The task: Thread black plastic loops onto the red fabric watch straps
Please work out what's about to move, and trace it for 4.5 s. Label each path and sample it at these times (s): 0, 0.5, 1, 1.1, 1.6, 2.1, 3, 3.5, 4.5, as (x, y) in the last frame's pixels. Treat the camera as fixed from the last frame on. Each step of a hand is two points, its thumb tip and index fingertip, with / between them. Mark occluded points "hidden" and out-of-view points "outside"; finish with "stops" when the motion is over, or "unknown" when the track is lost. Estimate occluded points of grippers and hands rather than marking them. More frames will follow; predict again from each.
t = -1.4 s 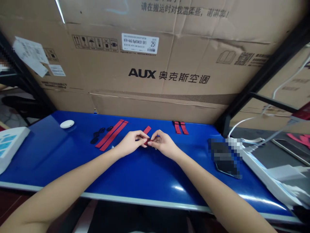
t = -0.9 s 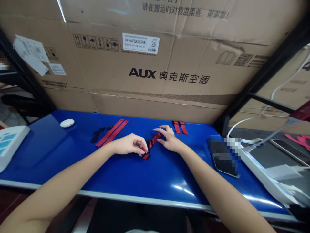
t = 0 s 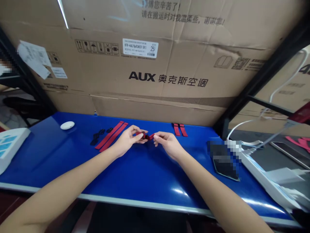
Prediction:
red fabric watch strap with black loop: (147, 137) (149, 141) (149, 142) (148, 142) (149, 138) (152, 140) (151, 143) (148, 137) (147, 134)
left hand: (144, 135)/(140, 132) (149, 141)/(150, 138) (151, 147)/(152, 139) (150, 148)/(152, 138) (152, 144)/(148, 135) (150, 144)/(145, 137) (144, 142)/(144, 141) (146, 145)/(150, 145) (145, 143)/(142, 132)
right hand: (154, 137)/(151, 137) (151, 141)/(151, 145) (152, 143)/(152, 145) (152, 143)/(152, 145) (153, 142)/(153, 135) (152, 144)/(149, 135) (153, 146)/(152, 141) (155, 141)/(156, 137) unknown

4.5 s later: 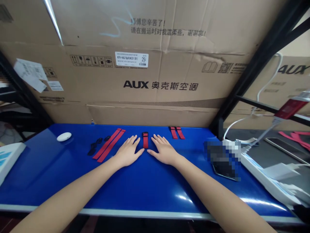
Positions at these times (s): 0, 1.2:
red fabric watch strap with black loop: (145, 140) (164, 132)
left hand: (144, 150)/(140, 139) (135, 145)/(126, 138)

